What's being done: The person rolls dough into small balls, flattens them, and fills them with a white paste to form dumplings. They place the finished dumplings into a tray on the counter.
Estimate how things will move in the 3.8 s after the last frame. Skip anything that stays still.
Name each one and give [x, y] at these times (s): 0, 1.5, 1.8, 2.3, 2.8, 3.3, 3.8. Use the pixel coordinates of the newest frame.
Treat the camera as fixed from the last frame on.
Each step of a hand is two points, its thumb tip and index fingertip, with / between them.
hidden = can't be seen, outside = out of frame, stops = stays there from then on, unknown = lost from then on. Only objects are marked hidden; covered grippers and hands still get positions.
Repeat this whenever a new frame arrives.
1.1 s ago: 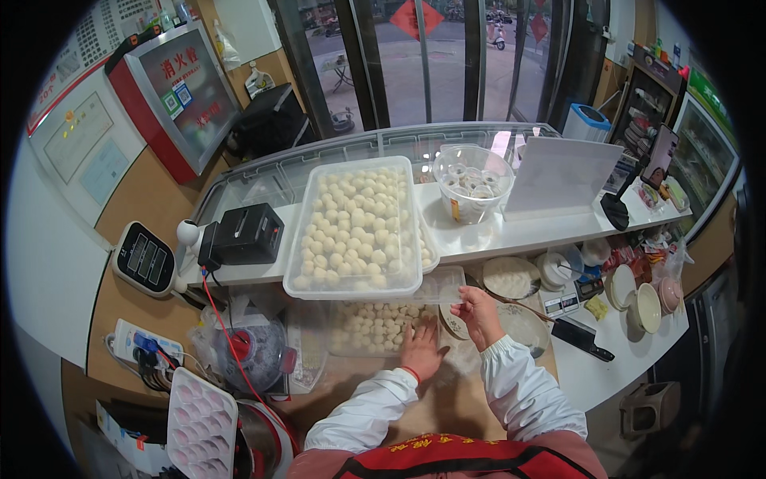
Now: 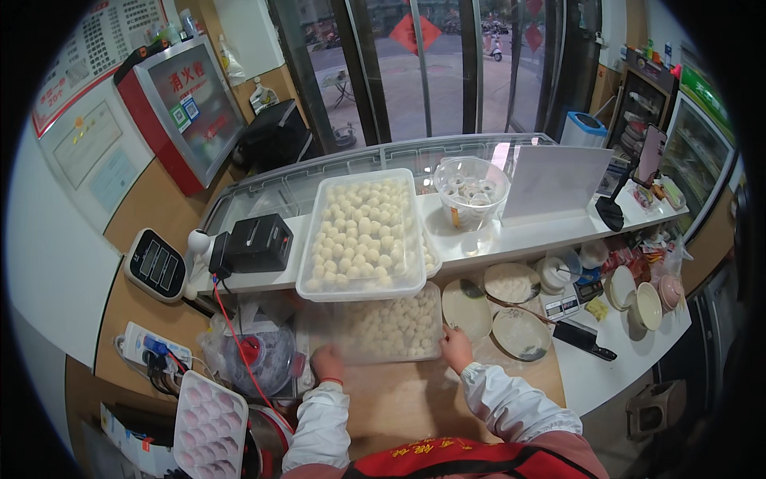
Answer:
shallow clear plastic tray of small dough balls: [385, 326] [391, 328] [397, 335] [391, 333] [385, 320] [380, 310] [373, 305]
left hand: [335, 346]/[335, 349] [348, 304]/[345, 301] [352, 292]/[348, 290] [340, 332]/[337, 331] [341, 353]/[341, 356] [377, 337]/[382, 336] [380, 382]/[373, 375]
right hand: [443, 339]/[445, 323] [438, 308]/[440, 300] [440, 290]/[439, 289] [440, 333]/[446, 337] [437, 334]/[439, 335] [479, 373]/[476, 381] [547, 355]/[545, 349]

